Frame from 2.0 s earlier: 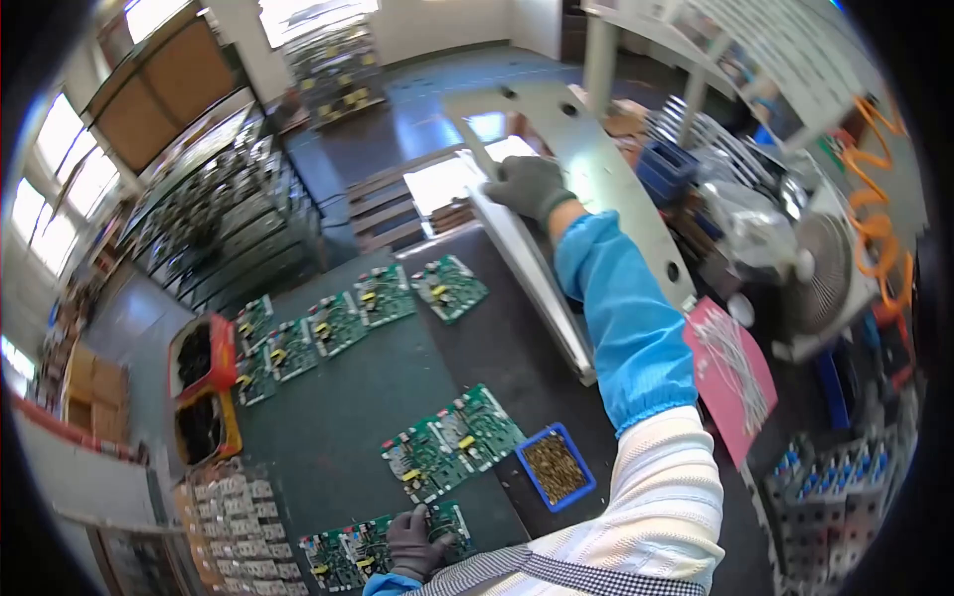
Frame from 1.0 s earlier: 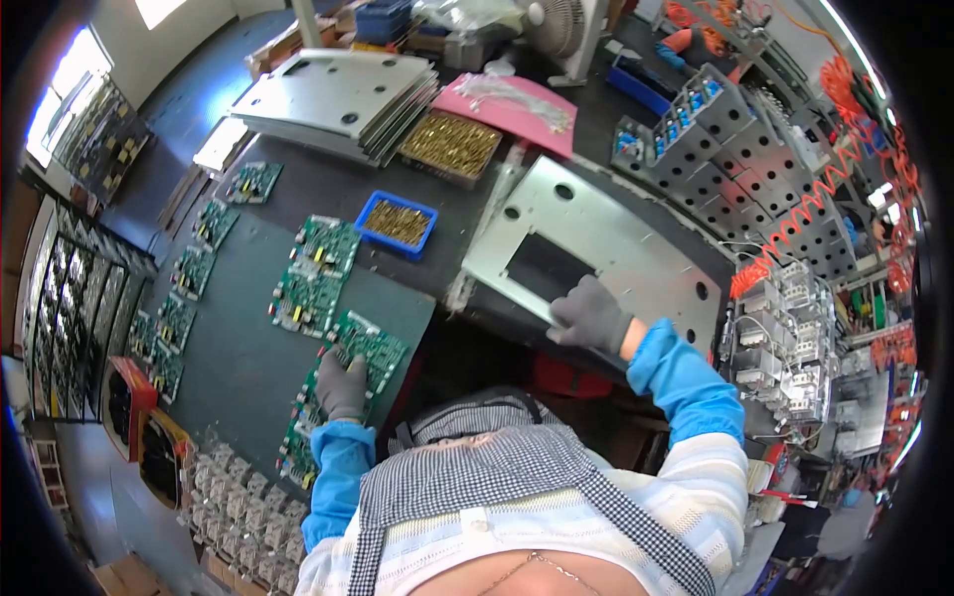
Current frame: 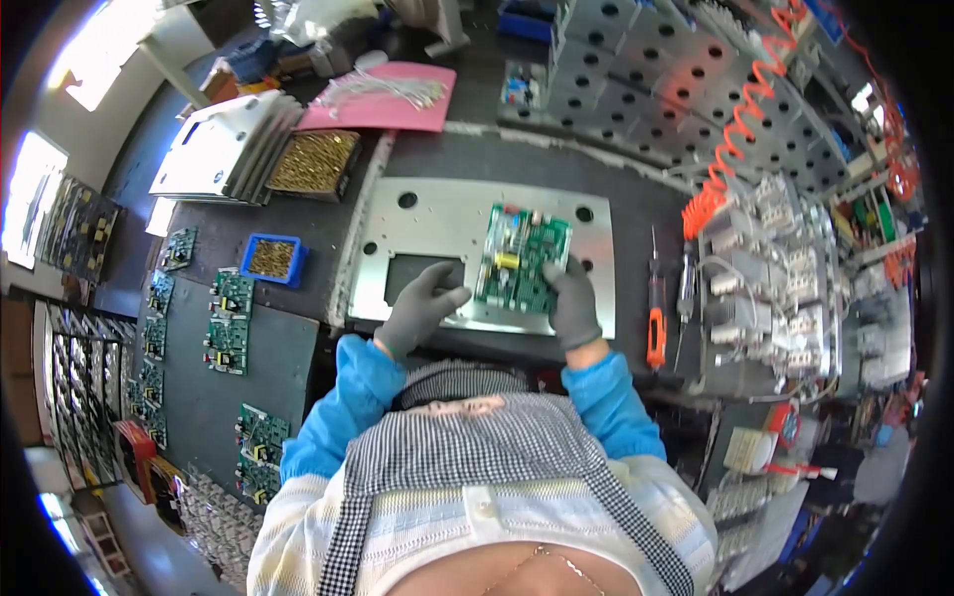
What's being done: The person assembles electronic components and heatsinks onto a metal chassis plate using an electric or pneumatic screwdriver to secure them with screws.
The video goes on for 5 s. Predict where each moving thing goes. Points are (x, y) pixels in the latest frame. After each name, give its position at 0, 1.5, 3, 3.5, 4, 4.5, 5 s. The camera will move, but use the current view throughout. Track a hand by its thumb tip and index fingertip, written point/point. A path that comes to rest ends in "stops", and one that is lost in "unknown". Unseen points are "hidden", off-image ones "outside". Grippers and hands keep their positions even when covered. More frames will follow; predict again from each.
green circuit board: (522, 259) (526, 238) stops
orange electric screwdriver: (656, 316) (656, 316) (660, 301) (719, 201) (680, 236) (658, 231) (647, 225)
left hand: (464, 292)/(455, 267) (499, 267)/(497, 270) (264, 245)/(270, 253) (316, 217)/(328, 205) (536, 291)/(530, 284) stops
right hand: (549, 268)/(541, 250) (551, 239)/(559, 227) (661, 278)/(665, 265) (719, 216)/(726, 175) (686, 240)/(690, 208) (667, 236)/(676, 201) (650, 218)/(661, 203)

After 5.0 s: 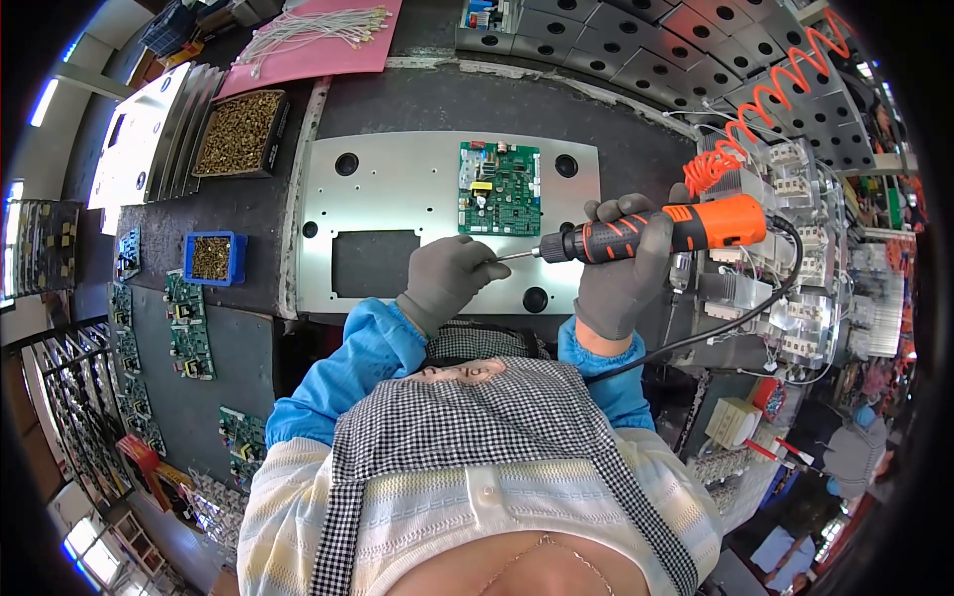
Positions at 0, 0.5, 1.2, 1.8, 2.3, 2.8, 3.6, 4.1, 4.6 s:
orange electric screwdriver: (656, 231) (678, 166) (645, 120) (611, 81) (639, 147) (631, 179) (606, 187) (580, 189) (567, 195)
left hand: (503, 275)/(492, 264) (456, 234)/(447, 225) (461, 237)/(460, 237) (461, 236)/(460, 236) (487, 250)/(485, 216) (482, 257)/(485, 247) (480, 267)/(467, 259) (464, 257)/(448, 244) (465, 246)/(461, 237)
right hand: (662, 220)/(675, 182) (662, 154)/(691, 128) (613, 108)/(661, 97) (564, 90)/(580, 81) (640, 164)/(653, 100) (626, 187)/(643, 127) (586, 192)/(618, 139) (539, 191)/(594, 142) (541, 194)/(592, 142)

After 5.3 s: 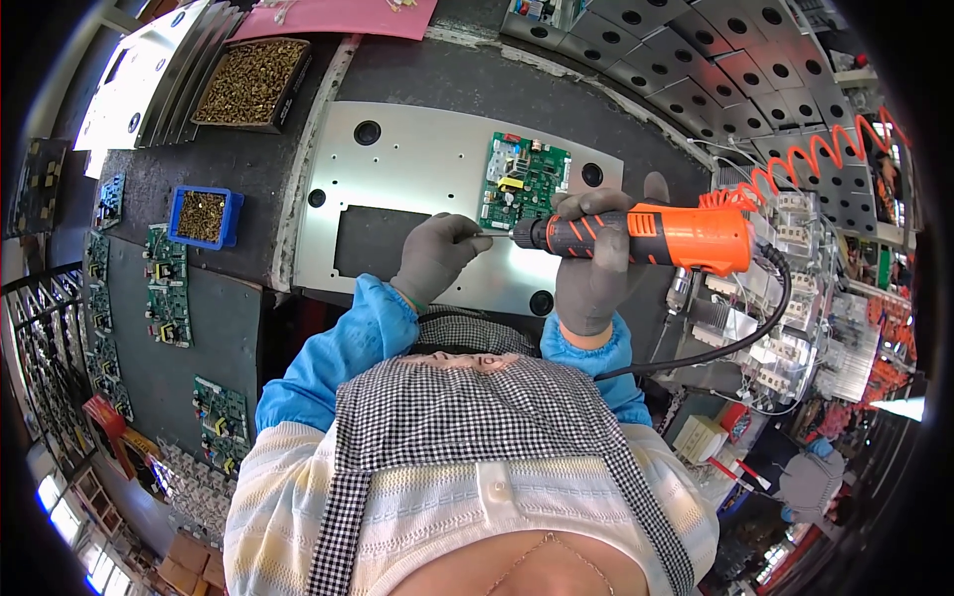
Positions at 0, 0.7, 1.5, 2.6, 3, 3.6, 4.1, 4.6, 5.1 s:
orange electric screwdriver: (637, 237) (615, 223) (526, 192) (633, 209) (653, 219) (641, 199) (624, 125) (573, 54) (632, 150)
left hand: (484, 244)/(476, 235) (476, 246)/(469, 224) (443, 225)/(455, 231) (483, 261)/(481, 248) (476, 249)/(475, 236) (484, 245)/(476, 224) (441, 214)/(452, 206) (438, 202)/(457, 204) (435, 196)/(451, 200)
right hand: (606, 229)/(654, 175) (569, 209)/(617, 172) (464, 224)/(487, 179) (627, 206)/(636, 172) (660, 211)/(664, 178) (649, 182)/(648, 161) (592, 103)/(637, 91) (511, 77)/(527, 54) (562, 143)/(609, 84)

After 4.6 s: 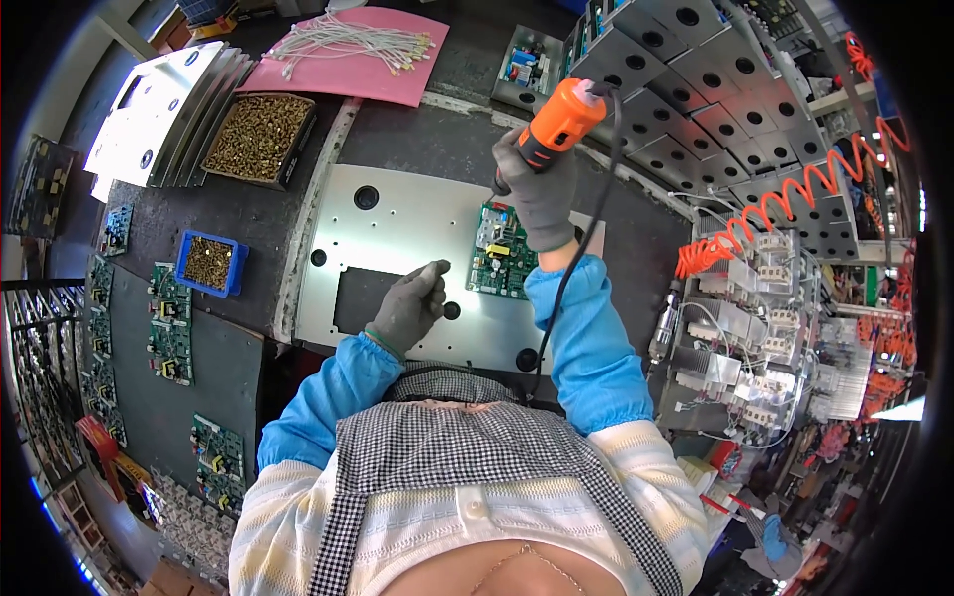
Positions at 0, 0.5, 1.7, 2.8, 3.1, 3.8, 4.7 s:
orange electric screwdriver: (552, 131) (604, 224) (655, 326) (654, 331) (650, 334) (638, 312) (638, 312)
left hand: (429, 269)/(446, 270) (426, 264)/(440, 267) (434, 300)/(450, 292) (208, 245)/(210, 235) (255, 174)/(232, 161) (264, 156)/(260, 149) (270, 172)/(281, 164)
right hand: (495, 157)/(509, 133) (536, 225)/(581, 164) (637, 313)/(674, 289) (601, 329)/(655, 274) (620, 320)/(649, 297) (647, 327)/(642, 307) (651, 333)/(647, 323)

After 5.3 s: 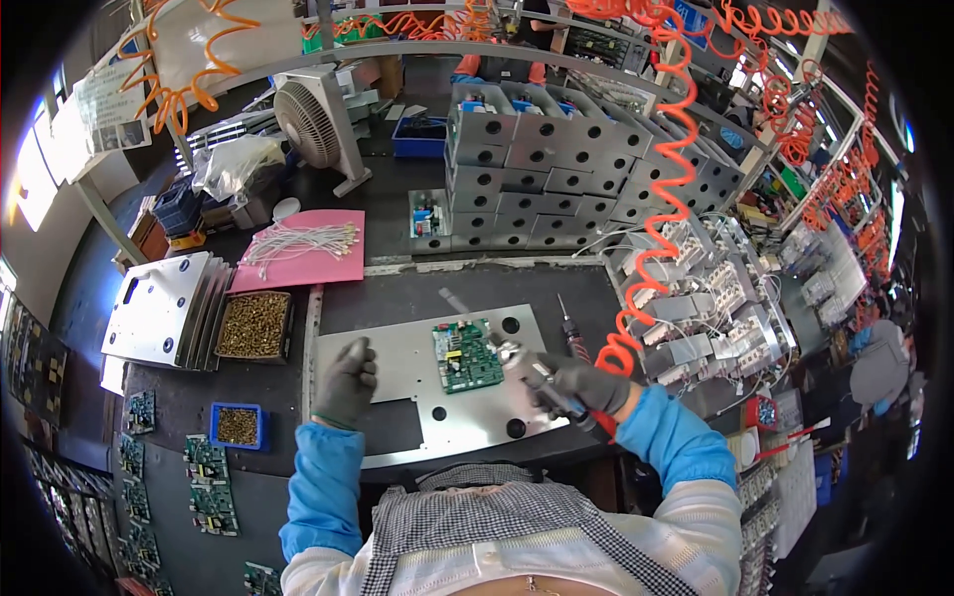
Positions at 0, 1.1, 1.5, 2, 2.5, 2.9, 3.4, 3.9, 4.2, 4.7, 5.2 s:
metal chassis plate: (435, 387) (435, 387) (433, 387) (444, 386) (468, 310) (468, 310) (468, 310) (468, 310) (470, 307) (463, 317) (458, 310)
green circuit board: (467, 356) (467, 356) (467, 356) (467, 338) (457, 317) (457, 317) (457, 317) (457, 317) (457, 317) hidden hidden
silver pneumatic screwdriver: (540, 381) (487, 438) (532, 409) (567, 356) (558, 313) (549, 309) (549, 289) (558, 309) (550, 291) (546, 278) (580, 356)
metal bracket with power board: (429, 219) (429, 219) (429, 219) (429, 219) (429, 219) (420, 216) (422, 281) (417, 297) (415, 286) (455, 264) (456, 252)
left hand: (351, 346)/(360, 346) (383, 370)/(393, 367) (394, 476)/(378, 450) (369, 442)/(349, 425) (384, 268)/(369, 256) (415, 251)/(409, 248) (436, 286)/(414, 295) (407, 286)/(398, 278) (405, 270)/(400, 269) (437, 243)/(429, 234) (440, 236)/(431, 227)
right hand: (538, 393)/(520, 379) (496, 455)/(476, 446) (544, 431)/(515, 405) (583, 394)/(551, 341) (564, 351)/(543, 300) (553, 348)/(537, 304) (546, 330)/(535, 286) (557, 346)/(544, 305) (550, 328)/(539, 290) (544, 303)/(532, 276) (591, 389)/(567, 356)

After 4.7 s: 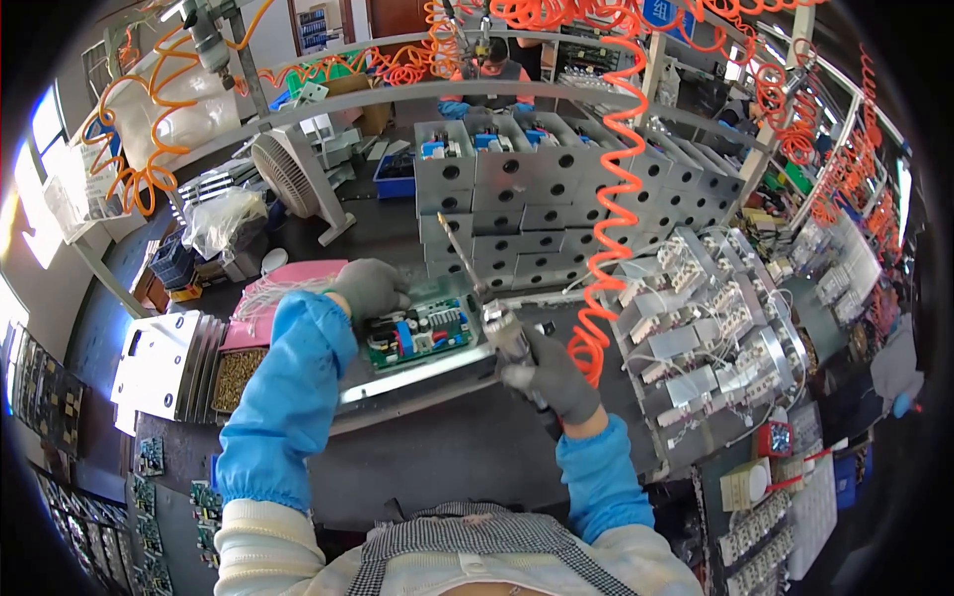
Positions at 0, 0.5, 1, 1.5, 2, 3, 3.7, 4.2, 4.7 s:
silver pneumatic screwdriver: (510, 343) (542, 431) (521, 453) (519, 445) (529, 439) (517, 435) (498, 420) (494, 421) (502, 428)
metal bracket with power board: (420, 328) (418, 320) (428, 310) (424, 314) (426, 312) (438, 329) stops
left hand: (404, 305)/(398, 294) (406, 298)/(399, 287) (405, 291)/(400, 281) (400, 289)/(396, 281) (399, 286)/(396, 281) (413, 250)/(424, 248) (428, 257)/(438, 267) (434, 265)/(436, 283) (442, 288)/(441, 299)
right hand: (505, 373)/(497, 339) (549, 468)/(532, 428) (522, 475)/(509, 447) (521, 468)/(507, 439) (542, 446)/(519, 439) (525, 460)/(500, 434) (505, 443)/(480, 413) (498, 446)/(477, 414) (516, 440)/(483, 427)

